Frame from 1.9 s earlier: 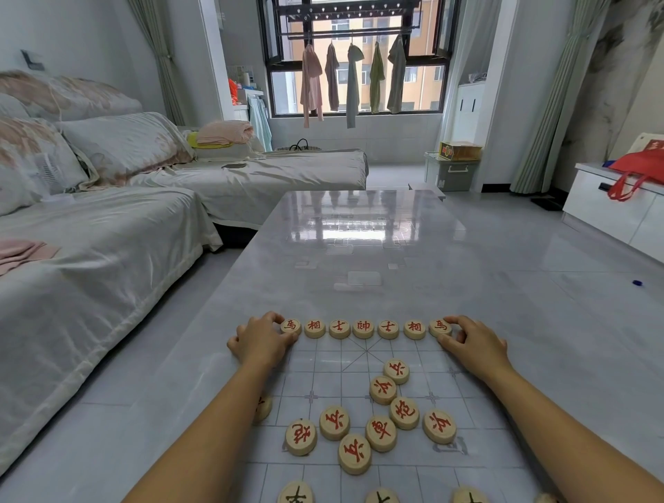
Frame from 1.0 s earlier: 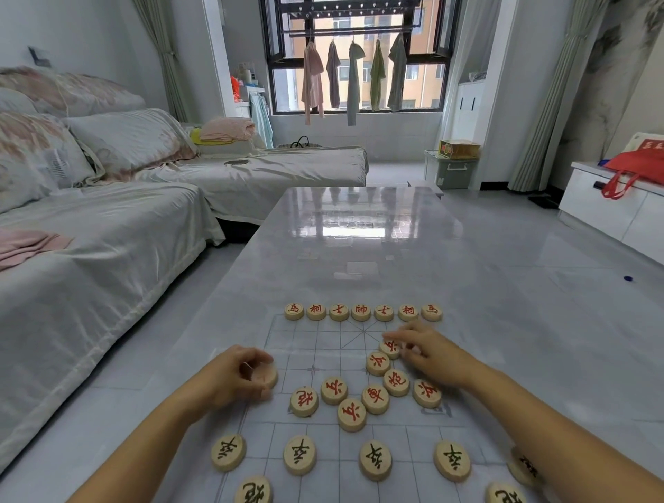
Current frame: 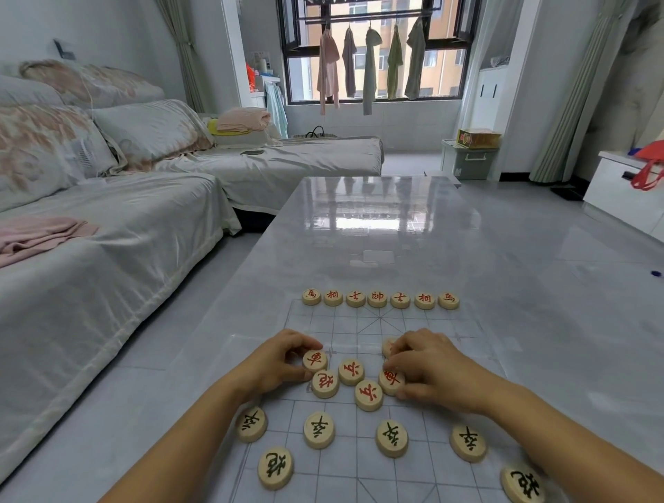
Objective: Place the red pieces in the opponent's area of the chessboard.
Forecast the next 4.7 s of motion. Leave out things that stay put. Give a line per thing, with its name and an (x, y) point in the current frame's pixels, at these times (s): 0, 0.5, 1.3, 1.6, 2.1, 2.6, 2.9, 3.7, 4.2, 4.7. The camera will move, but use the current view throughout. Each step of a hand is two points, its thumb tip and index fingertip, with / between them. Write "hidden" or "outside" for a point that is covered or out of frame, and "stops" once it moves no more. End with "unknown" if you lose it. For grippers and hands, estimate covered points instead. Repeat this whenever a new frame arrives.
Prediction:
red chariot chess piece: (314, 360) (306, 353) (288, 306) (287, 300) (288, 297) stops
red chariot chess piece: (391, 380) (419, 326) (474, 311) (473, 307) (471, 300) stops
left hand: (312, 370)/(324, 343) (306, 360)/(311, 335) (291, 305)/(281, 298) (291, 303)/(277, 294) (292, 296)/(280, 294) (290, 297)/(280, 292) (292, 297)/(283, 292) (293, 295)/(280, 293) (292, 299)/(272, 292) (321, 379)/(320, 359)
right hand: (388, 382)/(374, 356) (413, 332)/(415, 319) (469, 309)/(482, 306) (469, 308)/(481, 303) (466, 300)/(477, 295) (471, 302)/(477, 292) (470, 302)/(477, 293) (472, 304)/(478, 293) (475, 300)/(485, 290) (469, 323)/(464, 319)

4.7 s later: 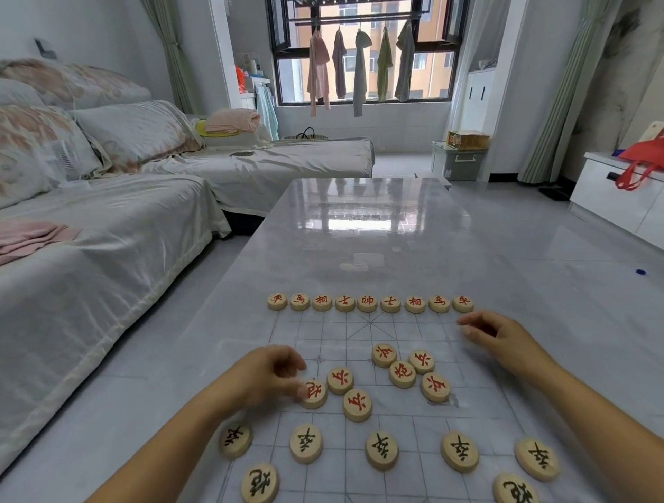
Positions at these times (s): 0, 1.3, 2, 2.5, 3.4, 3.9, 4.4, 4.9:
red cannon chess piece: (312, 392) (287, 336) (283, 336) (287, 336) (290, 338) stops
red cannon chess piece: (402, 373) (449, 340) stops
left hand: (309, 388)/(308, 368) (292, 335)/(282, 321) (285, 345)/(281, 325) (287, 341)/(287, 320) (301, 342)/(290, 319) (299, 346)/(294, 319) (294, 339)/(299, 318) (293, 341)/(299, 311)
right hand: (460, 327)/(455, 322) (439, 347)/(445, 329) (446, 339)/(454, 327) (448, 348)/(449, 328) stops

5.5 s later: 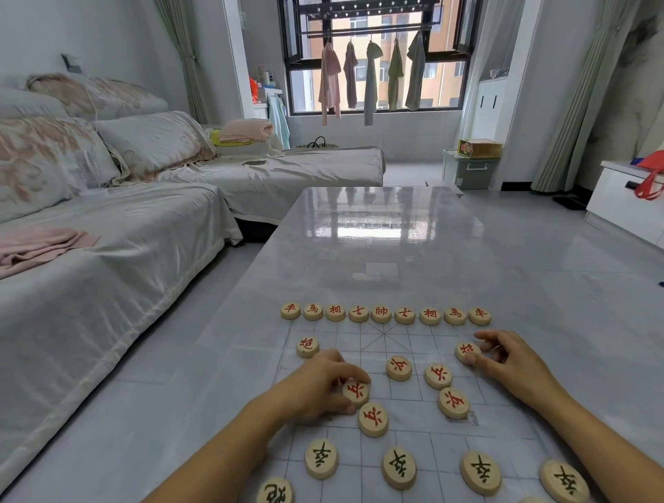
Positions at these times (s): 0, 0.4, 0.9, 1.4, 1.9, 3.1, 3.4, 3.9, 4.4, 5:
red soldier chess piece: (355, 391) (263, 376) (272, 367) (270, 368) (272, 366) stops
red soldier chess piece: (372, 419) (372, 419) (372, 419) (356, 392) (341, 373) (338, 366) stops
left hand: (358, 401)/(374, 369) (266, 382)/(270, 348) (281, 376)/(269, 354) (274, 380)/(274, 344) (276, 371)/(275, 345) (279, 368)/(271, 346) (279, 366)/(272, 344) (281, 368)/(271, 345) (278, 370)/(262, 338) (276, 371)/(262, 342)
right hand: (465, 353)/(472, 333) (469, 348)/(472, 334) (374, 372)/(370, 352) (332, 397)/(346, 375) (328, 381)/(334, 353) (327, 370)/(336, 345) (327, 370)/(336, 345) (327, 374)/(335, 342) (412, 365)/(402, 338) (380, 377)/(384, 343)

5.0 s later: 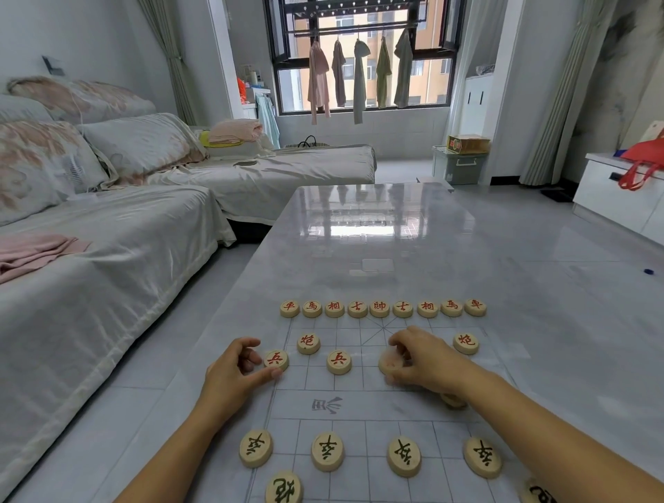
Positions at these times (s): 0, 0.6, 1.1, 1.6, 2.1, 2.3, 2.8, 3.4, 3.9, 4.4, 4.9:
red soldier chess piece: (438, 366) (438, 366) (438, 366) (438, 364) (447, 364) (454, 363) (444, 361) stops
red soldier chess piece: (453, 399) (453, 399) (453, 399) (453, 399) (453, 399) (453, 399) (453, 399) (453, 399) (453, 399) (456, 392) (514, 372)
left hand: (278, 368)/(263, 340) (277, 367)/(262, 342) (277, 367)/(263, 341) (347, 356)/(343, 333) (396, 368)/(387, 337) (397, 371)/(387, 335) (398, 371)/(387, 338) (398, 370)/(388, 336) (398, 369)/(386, 336) (351, 341)/(341, 306) (249, 360)/(238, 343)
right hand: (382, 369)/(384, 336) (385, 368)/(386, 341) (427, 334)/(424, 317) (430, 358)/(427, 339) (446, 354)/(447, 340) (449, 358)/(446, 341) (439, 356)/(438, 336) (471, 345)/(471, 319) (463, 344)/(463, 318) (439, 396)/(457, 376) (509, 383)/(506, 349)

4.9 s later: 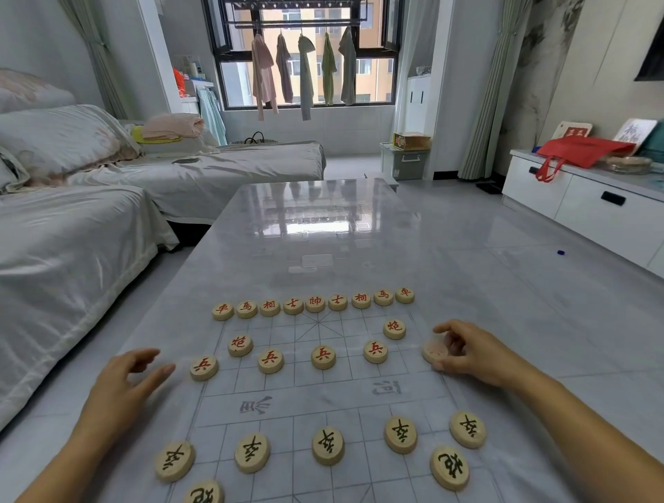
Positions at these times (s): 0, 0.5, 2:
left hand: (173, 370)/(162, 353) (173, 378)/(169, 359) (193, 394)/(177, 357)

